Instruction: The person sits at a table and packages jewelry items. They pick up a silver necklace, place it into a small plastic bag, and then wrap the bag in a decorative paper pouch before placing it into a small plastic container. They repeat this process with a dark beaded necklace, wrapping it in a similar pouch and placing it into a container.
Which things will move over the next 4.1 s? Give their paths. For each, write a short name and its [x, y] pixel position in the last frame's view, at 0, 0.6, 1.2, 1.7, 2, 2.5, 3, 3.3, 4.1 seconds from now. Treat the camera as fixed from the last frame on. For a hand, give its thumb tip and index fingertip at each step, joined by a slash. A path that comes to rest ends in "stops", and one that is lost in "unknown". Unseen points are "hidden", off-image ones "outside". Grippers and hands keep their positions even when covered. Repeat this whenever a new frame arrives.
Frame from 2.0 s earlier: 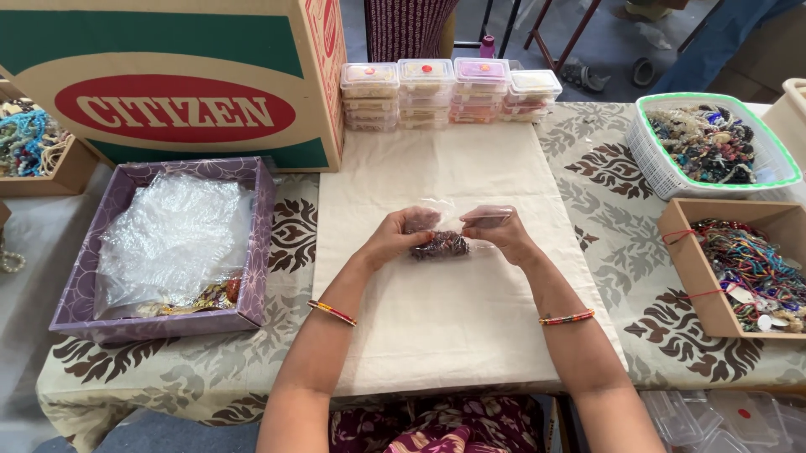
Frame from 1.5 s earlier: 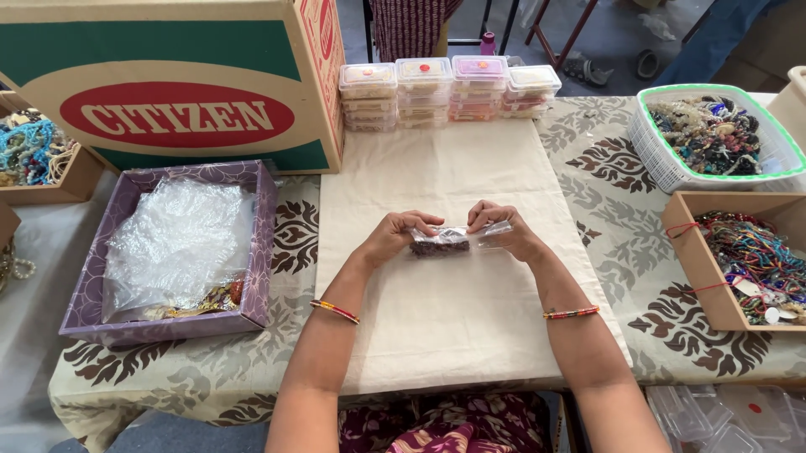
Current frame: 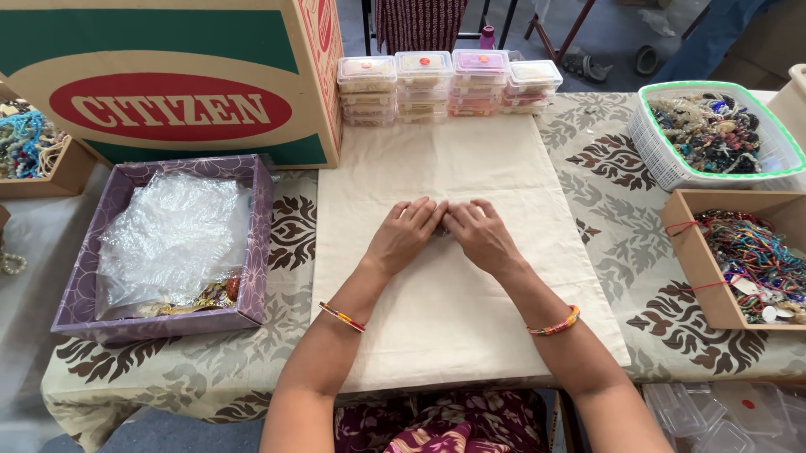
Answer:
clear plastic bag with dark beaded necklace: [441, 228] [419, 231] [420, 217] [441, 232] [443, 231] [444, 232] [441, 225] [441, 227] [447, 217]
left hand: [429, 227]/[444, 200] [391, 214]/[377, 162] [390, 187]/[377, 155] [427, 247]/[426, 222] [440, 244]/[443, 215] [447, 246]/[440, 223] [443, 246]/[443, 197] [441, 243]/[443, 215] [348, 215]/[354, 203]
right hand: [454, 228]/[446, 213] [410, 204]/[407, 173] [406, 192]/[405, 159] [459, 242]/[460, 220] [455, 235]/[453, 220] [457, 207]/[456, 205] [437, 204]/[433, 204] [453, 202]/[444, 192] [441, 234]/[435, 207]

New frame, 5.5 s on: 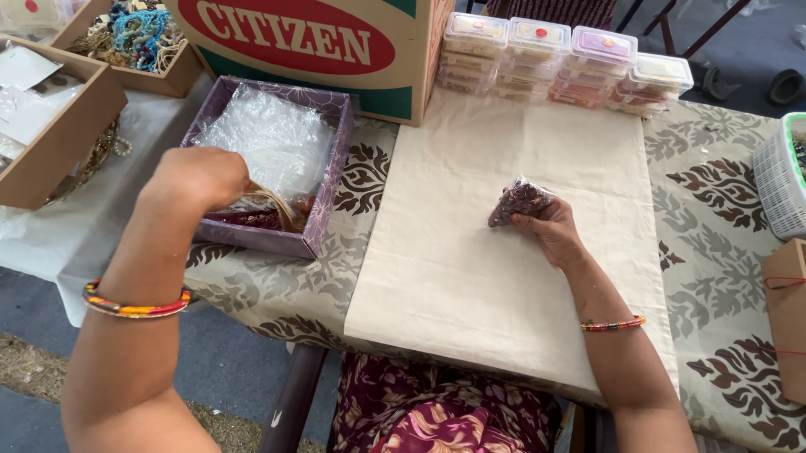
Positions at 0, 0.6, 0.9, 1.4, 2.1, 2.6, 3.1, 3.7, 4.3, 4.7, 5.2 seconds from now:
clear plastic bag with dark beaded necklace: [519, 204] [516, 204] [520, 202] [560, 189] [538, 194] [549, 203] [566, 202] [553, 180] [547, 182] [553, 178] [563, 170]
gold patterned sheer pouch: [267, 201] [262, 212] [304, 43] [494, 151] [512, 154] [535, 136] [536, 153] [561, 144] [538, 171] [542, 162] [562, 170]
left hand: [242, 190]/[237, 185] [252, 206]/[262, 194] [333, 74]/[328, 67] [510, 195]/[513, 191] [501, 194]/[530, 167] [516, 198]/[549, 181] [535, 215]/[561, 189] [521, 192]/[516, 167] [530, 228]/[528, 220] [568, 230]/[573, 193] [559, 236]/[567, 216]
right hand: [514, 217]/[512, 192] [511, 217]/[509, 194] [512, 217]/[511, 193] [550, 200]/[558, 182] [522, 206]/[542, 192] [558, 192]/[559, 182] [560, 196]/[560, 187] [568, 192]/[565, 182] [564, 195]/[560, 182] [563, 196]/[552, 182] [578, 187]/[557, 168]

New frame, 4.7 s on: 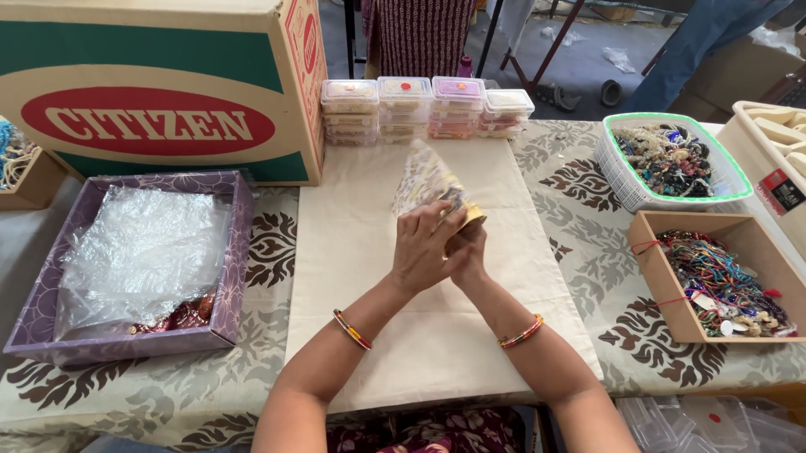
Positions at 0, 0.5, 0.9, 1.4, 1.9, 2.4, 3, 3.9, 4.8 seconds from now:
clear plastic bag with dark beaded necklace: [448, 203] [454, 193] [451, 193] [438, 212] [430, 213] [436, 217] [422, 213] [425, 242] [427, 247]
gold patterned sheer pouch: [433, 191] [451, 195] [452, 202] [452, 223] [449, 220] [453, 229] [431, 209] [427, 222] [428, 226]
left hand: [469, 246]/[463, 213] [463, 253]/[464, 234] [454, 257]/[459, 236] [429, 221]/[428, 191] [422, 248]/[426, 195] [425, 249]/[433, 206] [399, 213]/[419, 196] [408, 233]/[415, 217] [411, 226]/[415, 218]
right hand: [461, 215]/[449, 205] [470, 206]/[449, 193] [457, 191]/[443, 181] [433, 199]/[424, 186] [431, 220]/[429, 203] [488, 216]/[486, 185] [467, 217]/[467, 170] [441, 228]/[441, 209] [436, 235]/[436, 218]

